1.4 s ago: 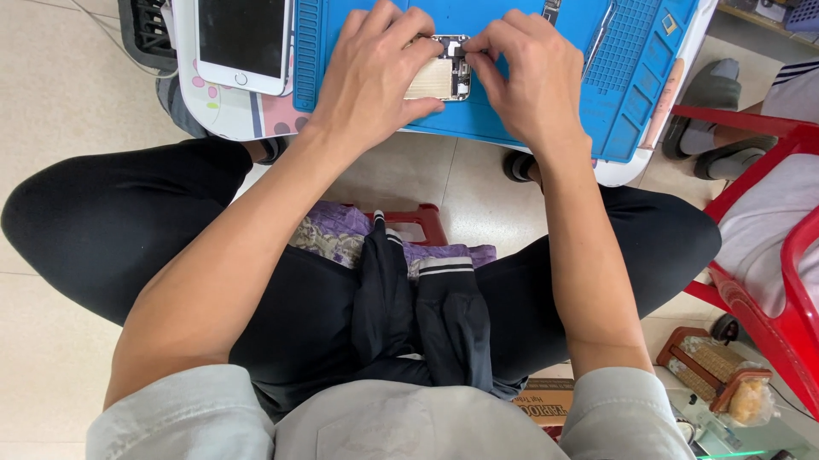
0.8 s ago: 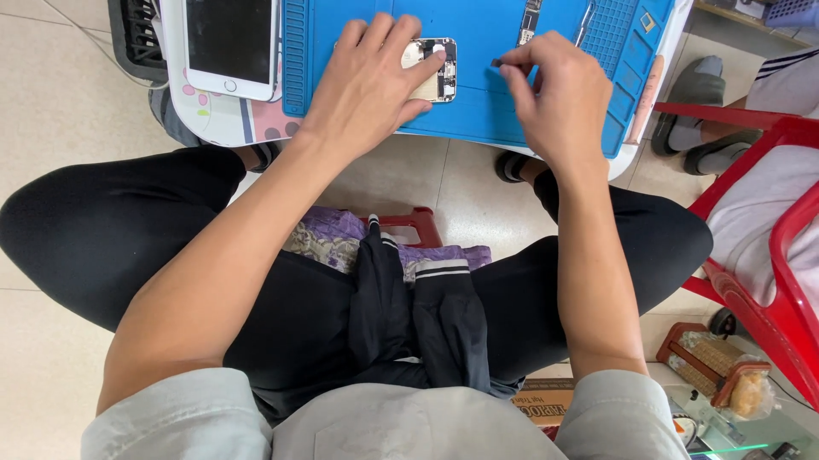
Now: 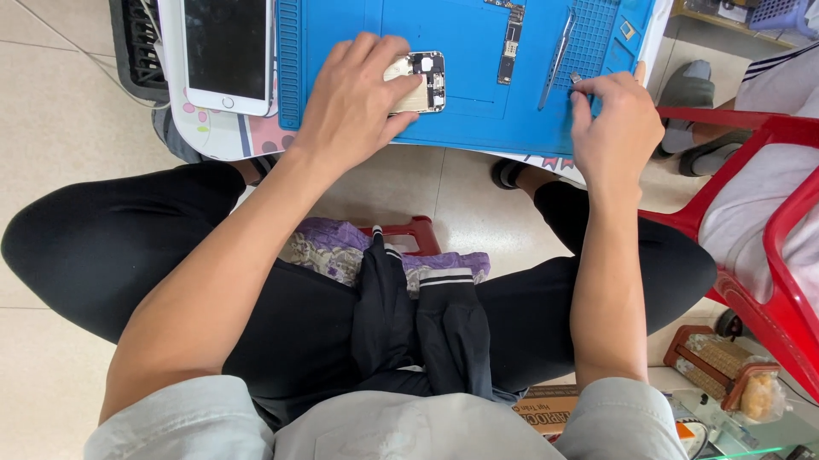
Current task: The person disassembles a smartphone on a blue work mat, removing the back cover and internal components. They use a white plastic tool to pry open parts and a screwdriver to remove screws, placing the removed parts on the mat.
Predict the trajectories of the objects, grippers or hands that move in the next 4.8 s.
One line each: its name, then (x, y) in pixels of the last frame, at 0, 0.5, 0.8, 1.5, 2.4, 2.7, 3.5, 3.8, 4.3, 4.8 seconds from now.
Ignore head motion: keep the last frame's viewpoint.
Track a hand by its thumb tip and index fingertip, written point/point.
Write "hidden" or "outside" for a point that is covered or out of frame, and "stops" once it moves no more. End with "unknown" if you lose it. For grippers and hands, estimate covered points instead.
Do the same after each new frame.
opened gold phone housing: (390, 82) (390, 82) (390, 82) (390, 82) (390, 82) (385, 88) outside outside outside outside
white toothbrush: (641, 69) (645, 67) (680, 62) (464, 108) (457, 104) (495, 81) (396, 154) (412, 129) (504, 172) (423, 184)
left hand: (415, 114)/(409, 85) (412, 111)/(414, 60) (407, 111)/(413, 60) (409, 111)/(415, 61) (377, 118)/(400, 47) (359, 108)/(385, 52) (381, 16)/outside (378, 7)/outside (398, 19)/outside (410, 46)/outside
right hand: (579, 92)/(576, 88) (635, 75)/(654, 69) (682, 70)/(675, 78) (477, 127)/(470, 99) (470, 133)/(464, 98) (507, 111)/(504, 73) (419, 163)/(391, 148) (432, 148)/(411, 119) (502, 199)/(510, 162) (442, 208)/(422, 175)

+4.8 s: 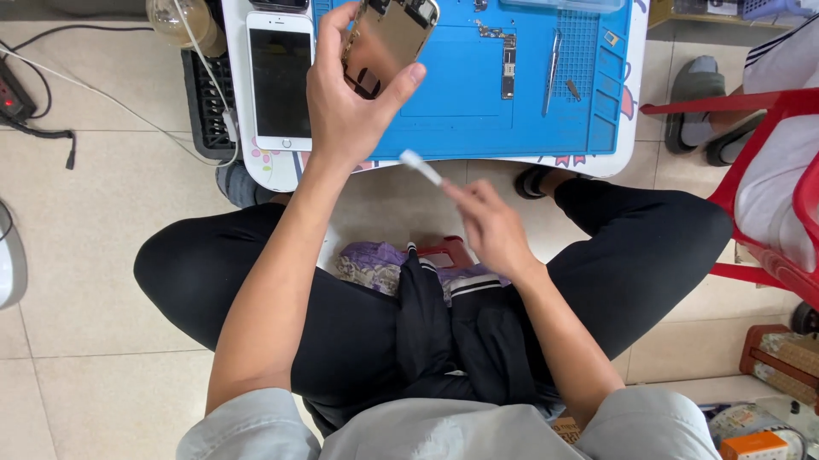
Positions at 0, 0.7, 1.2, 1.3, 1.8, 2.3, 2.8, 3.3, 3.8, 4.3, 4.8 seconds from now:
opened gold phone housing: (389, 41) (390, 43) (383, 43) (386, 45) (381, 32) (372, 26) (355, 24) (340, 32) (342, 36) (337, 36) (346, 32)
white toothbrush: (444, 185) (435, 187) (481, 149) (442, 179) (462, 135) (427, 159) (392, 182) (401, 120) (388, 177) (398, 125) (413, 186)
left hand: (419, 71)/(367, 11) (417, 72)/(376, 11) (413, 69)/(371, 9) (415, 71)/(371, 12) (414, 62)/(368, 1) (406, 54)/(353, 1) (393, 36)/(345, 6) (379, 39)/(328, 5) (382, 40)/(330, 2) (378, 34)/(335, 30) (385, 40)/(335, 12)
right hand: (465, 210)/(444, 183) (452, 212)/(434, 186) (490, 178)/(484, 143) (458, 208)/(440, 175) (478, 164)/(462, 131) (452, 179)/(424, 157) (420, 193)/(383, 182) (420, 138)/(397, 116) (412, 176)/(379, 181) (419, 134)/(391, 124) (431, 191)/(403, 184)

